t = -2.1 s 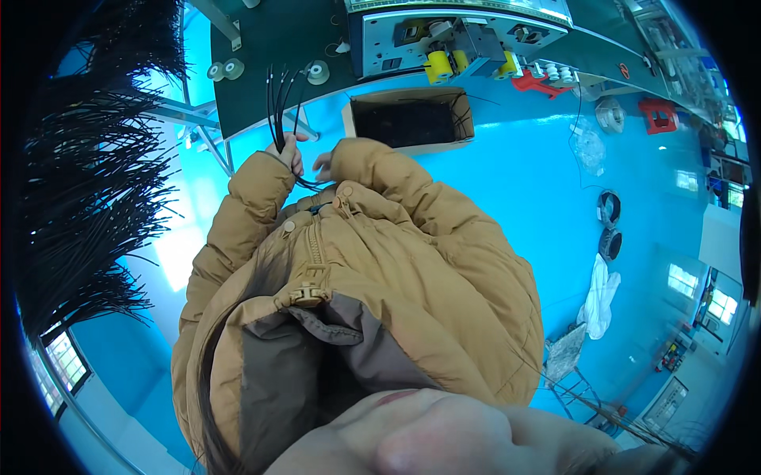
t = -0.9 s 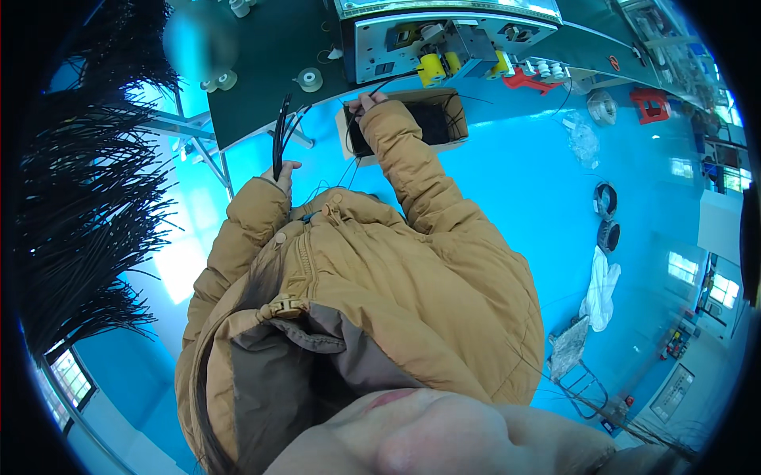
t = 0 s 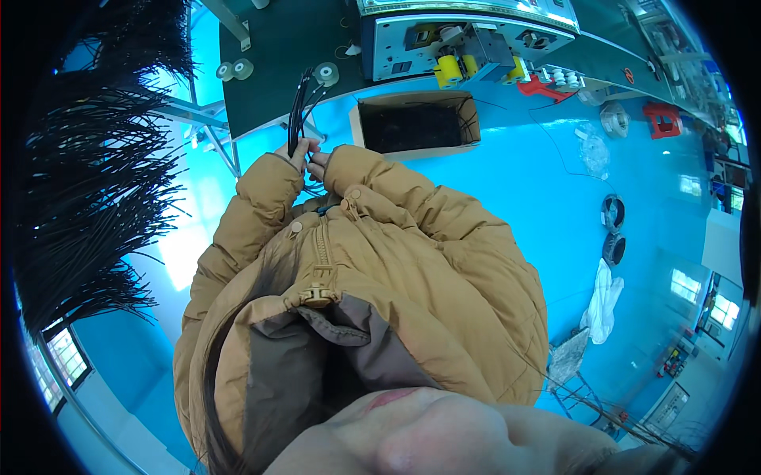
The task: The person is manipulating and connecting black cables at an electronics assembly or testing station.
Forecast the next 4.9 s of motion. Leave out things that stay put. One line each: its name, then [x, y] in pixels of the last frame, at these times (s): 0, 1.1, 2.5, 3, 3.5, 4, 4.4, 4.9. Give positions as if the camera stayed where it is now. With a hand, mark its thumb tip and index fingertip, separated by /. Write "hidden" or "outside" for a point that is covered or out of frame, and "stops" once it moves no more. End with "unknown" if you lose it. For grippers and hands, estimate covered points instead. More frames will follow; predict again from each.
bundle of black cables: [294, 128] [283, 141] [289, 134] [288, 142] [287, 140] [289, 139] [291, 129] [278, 142]
single black cable: hidden hidden [380, 85] [383, 88] [379, 95] [374, 111] [314, 142] hidden
left hand: [303, 137]/[316, 139] [304, 153]/[299, 151] [303, 146]/[311, 160] [302, 151]/[301, 178] [305, 152]/[309, 159] [308, 155]/[314, 157] [308, 141]/[314, 144] [292, 151]/[299, 173]
right hand: [318, 179]/[321, 175] [394, 82]/[380, 81] [332, 164]/[332, 159] [397, 76]/[387, 77] [392, 83]/[379, 87] [376, 104]/[371, 106] [323, 180]/[317, 169] [340, 135]/[343, 130]

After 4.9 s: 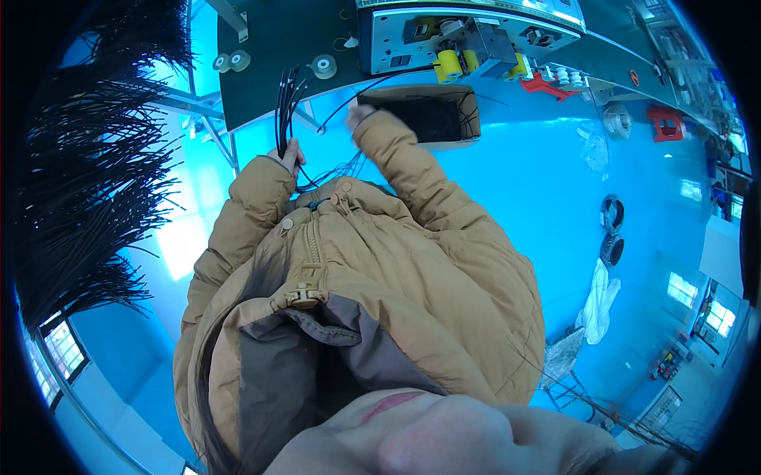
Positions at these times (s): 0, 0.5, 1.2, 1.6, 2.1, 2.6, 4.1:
bundle of black cables: [282, 128] [293, 128] [297, 128] [295, 117] [292, 120] [283, 134] [293, 123]
single black cable: [360, 91] [388, 86] [382, 103] [349, 125] hidden hidden hidden
single black cable: hidden hidden hidden hidden hidden [391, 79] [308, 137]
left hand: [294, 138]/[300, 161] [308, 141]/[300, 167] [313, 142]/[313, 156] [308, 128]/[318, 133] [305, 132]/[316, 147] [298, 143]/[304, 162] [305, 131]/[318, 131]
right hand: [346, 125]/[349, 120] [401, 75]/[390, 77] [387, 89]/[375, 94] [340, 140]/[340, 132] [319, 176]/[326, 167] [397, 67]/[391, 69] [327, 181]/[324, 169]

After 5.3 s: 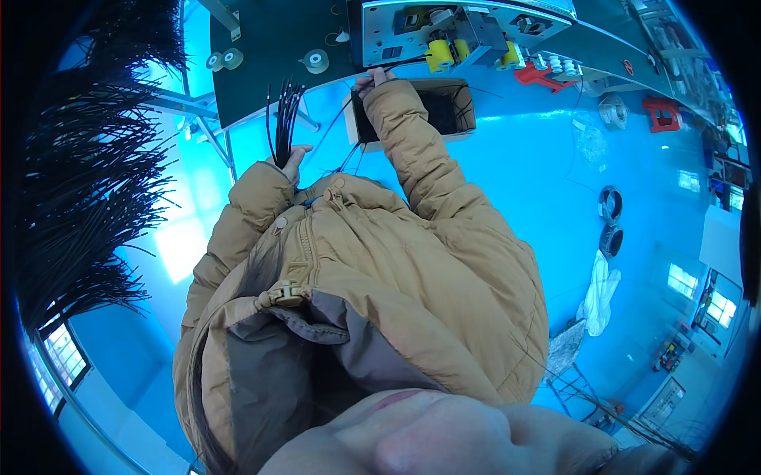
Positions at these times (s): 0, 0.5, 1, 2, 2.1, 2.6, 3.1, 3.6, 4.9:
bundle of black cables: [283, 138] [283, 133] [281, 118] [283, 140] [284, 141] [279, 139] [283, 124] [275, 130] [273, 137]
single black cable: [366, 82] [363, 101] [301, 136] hidden hidden hidden hidden hidden hidden
single black cable: hidden hidden hidden [367, 75] [367, 76] [357, 99] [341, 125] hidden hidden
single black cable: hidden hidden hidden hidden hidden hidden hidden [370, 60] [363, 98]
left hand: [304, 149]/[308, 150] [302, 145]/[310, 146] [294, 124]/[306, 123] [301, 150]/[306, 157] [303, 151]/[308, 161] [295, 149]/[300, 154] [300, 132]/[307, 135] [293, 138]/[301, 144] [294, 143]/[301, 145]
right hand: [377, 69]/[369, 73] [371, 87]/[363, 92] [311, 170]/[309, 161] [379, 63]/[367, 67] [380, 64]/[368, 68] [360, 86]/[352, 93] [335, 138]/[335, 131] [315, 166]/[313, 163] [375, 83]/[363, 89]

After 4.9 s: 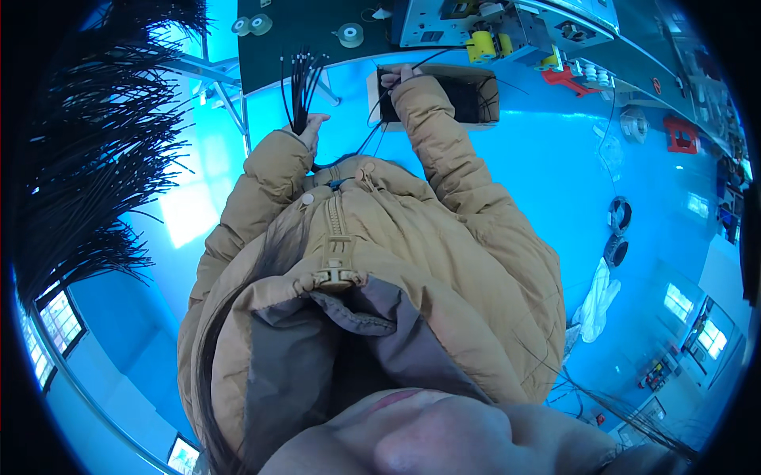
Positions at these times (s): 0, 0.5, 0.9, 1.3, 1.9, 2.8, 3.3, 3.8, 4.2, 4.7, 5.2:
bundle of black cables: [298, 108] [309, 89] [304, 99] [297, 114] [303, 117] [304, 103] [294, 103] [299, 109] [300, 113] [302, 111] [302, 100]
single black cable: [397, 78] [358, 112] hidden hidden hidden hidden hidden hidden hidden hidden hidden
single black cable: hidden hidden hidden [404, 51] [399, 65] [364, 96] hidden hidden hidden hidden hidden
single black cable: hidden hidden hidden hidden hidden hidden hidden [410, 53] [402, 61] [412, 66] [325, 111]
left hand: [321, 117]/[327, 120] [328, 100]/[333, 99] [324, 109]/[328, 115] [314, 126]/[321, 134] [317, 128]/[325, 141] [324, 116]/[327, 119] [312, 113]/[320, 128] [315, 118]/[310, 141] [316, 122]/[315, 141] [324, 123]/[324, 130] [321, 108]/[325, 110]
right hand: [408, 64]/[395, 69] [347, 127]/[350, 120] [334, 165]/[333, 149] [401, 53]/[409, 51] [406, 53]/[394, 57] [357, 107]/[357, 102] [338, 131]/[335, 117] [425, 43]/[410, 45] [422, 49]/[406, 51] [426, 51]/[410, 55] [332, 145]/[328, 131]

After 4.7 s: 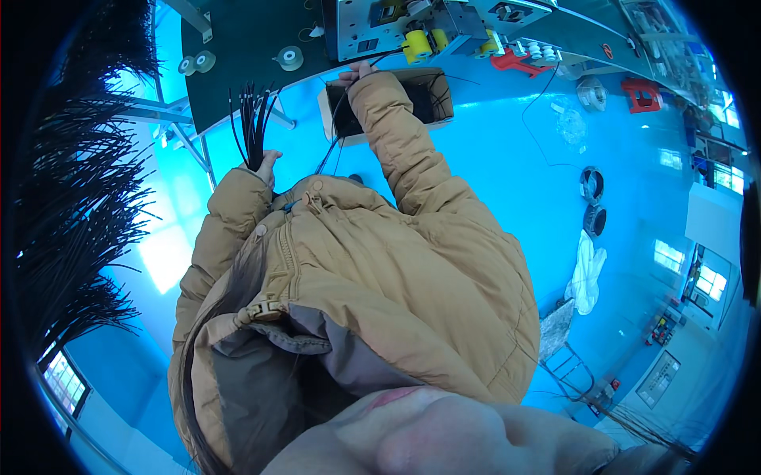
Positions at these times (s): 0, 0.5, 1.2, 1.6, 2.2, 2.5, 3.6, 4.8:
single black cable: [354, 78] [275, 138] hidden hidden hidden hidden hidden hidden
single black cable: hidden hidden [350, 63] [345, 73] [352, 82] [341, 97] hidden hidden
single black cable: hidden hidden hidden hidden hidden hidden [350, 69] [326, 111]
left hand: [275, 150]/[278, 157] [270, 136]/[275, 137] [269, 150]/[272, 169] [270, 148]/[274, 167] [281, 152]/[281, 161] [281, 148]/[281, 155] [274, 152]/[268, 179] [278, 147]/[279, 149]
right hand: [366, 61]/[352, 68] [288, 171]/[281, 158] [360, 51]/[353, 52] [363, 58]/[352, 62] [365, 66]/[353, 70] [345, 82]/[336, 89] [361, 55]/[348, 60] [324, 105]/[322, 111]

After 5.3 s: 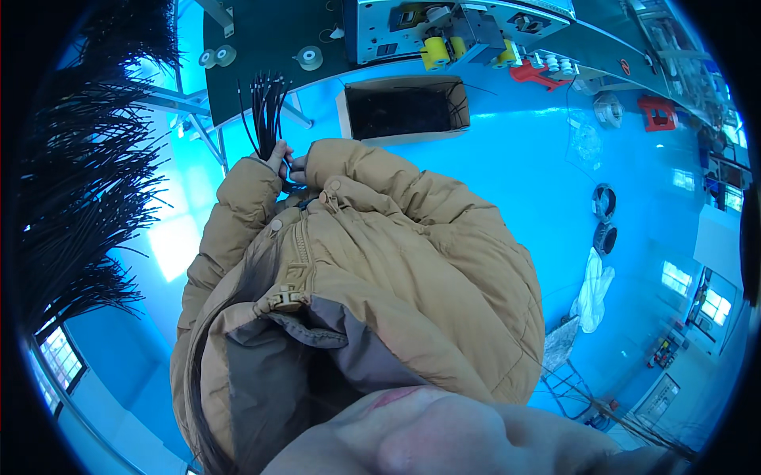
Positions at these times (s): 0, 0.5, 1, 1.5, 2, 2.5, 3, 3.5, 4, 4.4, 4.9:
bundle of black cables: [266, 133] [268, 141] [274, 143] [273, 139] [269, 129] [255, 125] [232, 134] [253, 82] [248, 85] [250, 70] [272, 68]
clear tape roll: [309, 57] [309, 57] [309, 57] [309, 57] [309, 57] [309, 57] [309, 57] [304, 67] [299, 77] [283, 86] [291, 89]
single black cable: hidden [370, 60] [360, 78] [365, 90] [294, 144] hidden hidden hidden hidden hidden hidden
left hand: [283, 143]/[289, 155] [283, 148]/[286, 177] [293, 158]/[288, 166] [295, 150]/[295, 162] [289, 137]/[294, 138] [277, 127]/[284, 149] [235, 149]/[253, 124] [254, 95]/[261, 112] [240, 87]/[261, 87] [246, 86]/[261, 81] [268, 89]/[263, 80]
right hand: [300, 180]/[304, 176] [373, 52]/[366, 54] [367, 69]/[355, 76] [372, 75]/[364, 89] [305, 168]/[310, 164] [286, 188]/[289, 165] [185, 106]/[211, 119] [289, 61]/[286, 42] [293, 80]/[304, 60] [278, 91]/[278, 80] [279, 81]/[292, 86]

